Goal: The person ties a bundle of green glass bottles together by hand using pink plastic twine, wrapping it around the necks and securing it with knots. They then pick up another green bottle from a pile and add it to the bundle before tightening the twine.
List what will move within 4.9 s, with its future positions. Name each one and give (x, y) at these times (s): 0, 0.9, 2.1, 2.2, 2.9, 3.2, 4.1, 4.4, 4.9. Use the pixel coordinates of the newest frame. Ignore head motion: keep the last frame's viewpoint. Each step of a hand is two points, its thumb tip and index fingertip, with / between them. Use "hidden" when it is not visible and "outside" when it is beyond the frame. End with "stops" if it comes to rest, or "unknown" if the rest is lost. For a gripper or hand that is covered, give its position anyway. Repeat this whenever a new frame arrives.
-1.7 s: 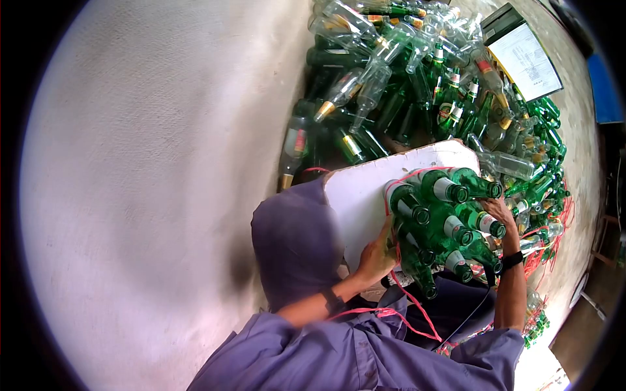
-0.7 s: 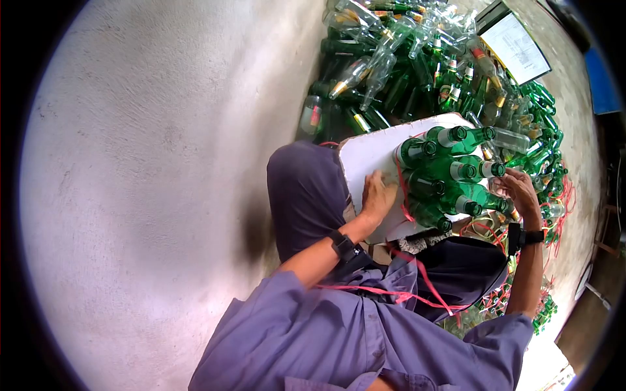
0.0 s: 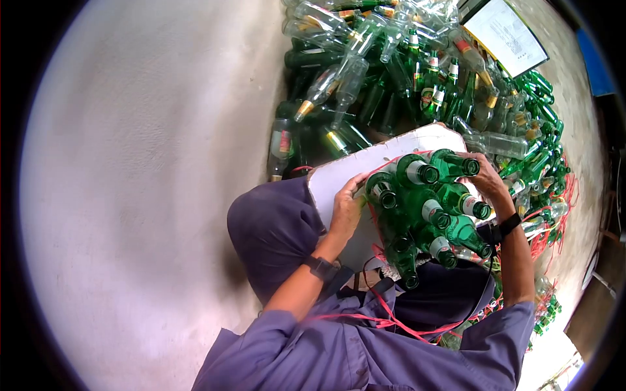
pink plastic twine: (372, 210) (387, 260) (382, 259) (382, 262) (388, 268) (388, 252) (385, 267) (386, 277) (385, 268)
left hand: (367, 192)/(370, 172) (376, 165)/(389, 168) (384, 238)/(388, 236) (385, 243)/(388, 244) (391, 250)/(393, 255) (387, 247)/(389, 251) (379, 278)/(380, 270) (379, 272)/(380, 254) (368, 248)/(369, 254)
right hand: (455, 174)/(452, 159) (466, 172)/(457, 162) (509, 209)/(500, 204) (517, 220)/(508, 213) (431, 307)/(427, 300) (408, 254)/(403, 249) (382, 309)/(380, 307) (383, 312)/(382, 313) (386, 306)/(383, 306)

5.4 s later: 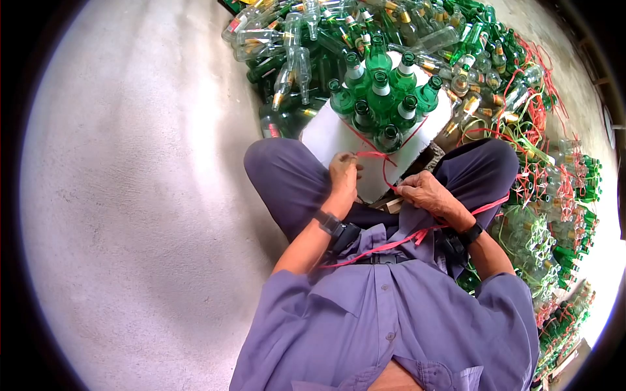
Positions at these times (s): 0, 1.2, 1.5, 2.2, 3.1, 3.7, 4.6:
pink plastic twine: (381, 158) (396, 164) (388, 154) (399, 135) (417, 156) (424, 157) (453, 124)
left hand: (356, 151)/(356, 152) (381, 175)/(392, 177) (379, 161)/(398, 148) (399, 136)/(387, 125) (402, 135)/(391, 124) (404, 159)/(396, 152) (410, 150)/(410, 142)
right hand: (402, 188)/(403, 194) (422, 158)/(429, 166) (402, 147)/(408, 163) (403, 150)/(403, 163) (435, 166)/(434, 178) (454, 176)/(450, 187) (533, 107)/(518, 96)

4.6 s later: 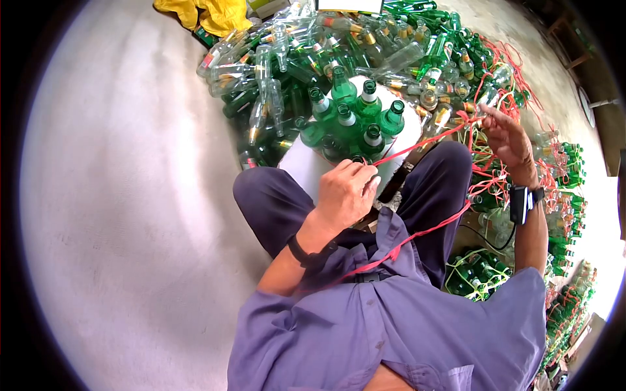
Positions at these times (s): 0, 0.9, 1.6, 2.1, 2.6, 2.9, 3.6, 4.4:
pink plastic twine: (416, 147) (439, 111) (298, 64) (312, 164) (332, 182) (331, 180) (363, 167) (360, 174)
left hand: (375, 178)/(374, 171) (448, 163)/(453, 143) (255, 105)/(268, 100) (309, 171)/(321, 173) (348, 198)/(357, 209) (357, 213)/(361, 218) (335, 150)/(303, 131) (348, 140)/(299, 126)
right hand: (497, 114)/(482, 105) (459, 51)/(431, 49) (384, 60)/(372, 50) (378, 68)/(377, 63) (349, 184)/(350, 182) (339, 188)/(335, 192) (344, 190)/(341, 196) (340, 207)/(347, 210)

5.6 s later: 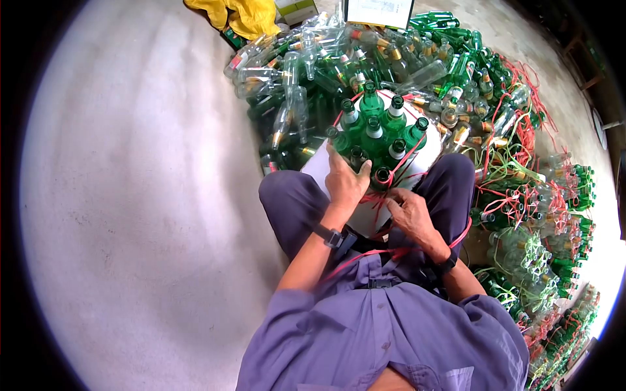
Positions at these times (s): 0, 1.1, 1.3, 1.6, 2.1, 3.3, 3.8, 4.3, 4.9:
pink plastic twine: (378, 197) (367, 223) (364, 222) (339, 157) (340, 155) stops
bundle of green glass bottles: (375, 135) (359, 138) (361, 137) (356, 140) (358, 140) (365, 138) stops
left hand: (370, 161)/(327, 140) (366, 177)/(345, 162) (374, 184)/(351, 166) (381, 186)/(341, 159) (382, 185)/(340, 160) (382, 180)/(335, 161) stops
right hand: (388, 200)/(389, 197) (349, 156)/(364, 151) (350, 161)/(366, 153) (349, 157)/(367, 152) (346, 159)/(366, 155) (387, 105)/(400, 102) (391, 101)/(404, 96) (391, 99)/(408, 97) (390, 99)/(409, 96)

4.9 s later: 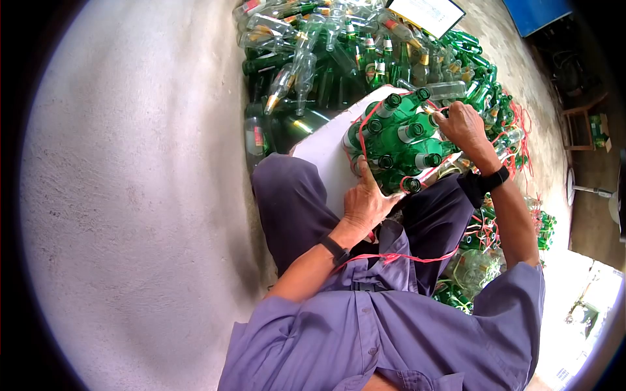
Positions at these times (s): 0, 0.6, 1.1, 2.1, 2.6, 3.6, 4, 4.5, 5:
pink plastic twine: (363, 148) (363, 147) (362, 146) (363, 147) (362, 147) (384, 193) (397, 197) (425, 186) (422, 190)
bundle of green glass bottles: (398, 139) (398, 139) (396, 140) (396, 138) (397, 139) (413, 143) stops
left hand: (404, 191)/(358, 153) (401, 193)/(357, 154) (402, 194)/(357, 154) (405, 192)/(359, 155) (399, 193)/(360, 156) (398, 234)/(389, 213) (408, 214)/(411, 198) (429, 186)/(426, 181) (429, 185)/(428, 182)
right hand: (438, 113)/(454, 117) (435, 114)/(451, 114) (407, 122)/(430, 125) (426, 129)/(429, 129) (422, 130)/(430, 114) (388, 198)/(383, 195) (389, 202)/(385, 201) (402, 198)/(398, 208) (404, 210)/(398, 206)

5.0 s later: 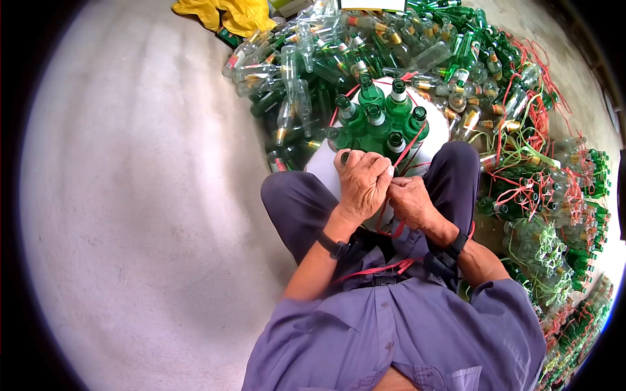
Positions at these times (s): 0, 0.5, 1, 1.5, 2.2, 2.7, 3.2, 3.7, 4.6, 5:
pink plastic twine: (395, 172) (402, 167) (412, 176) (428, 176) (424, 174) (415, 175) (409, 173) (404, 171) (399, 169) (400, 169)
bundle of green glass bottles: (375, 125) (383, 126) (387, 127) (386, 123) (377, 124) (369, 125) (360, 126) (349, 133) stops
green bottle with yellow label: hidden (495, 207) (495, 207) (489, 204) (488, 209) (514, 177) (472, 97) (343, 114) (311, 125) (303, 127)
left hand: (390, 165)/(390, 163) (396, 176)/(399, 170) (405, 179)/(399, 174) (404, 177)/(398, 175) (395, 176)/(394, 174) (388, 174)/(388, 176) (384, 174)/(385, 175) stops
right hand: (389, 197)/(384, 195) (401, 178)/(397, 189) (432, 168)/(425, 178) (507, 203)/(516, 199) (496, 206)/(501, 216) (544, 189)/(546, 190) (584, 114)/(581, 115) (380, 81)/(402, 83) (321, 108)/(327, 87) (311, 113)/(320, 95)

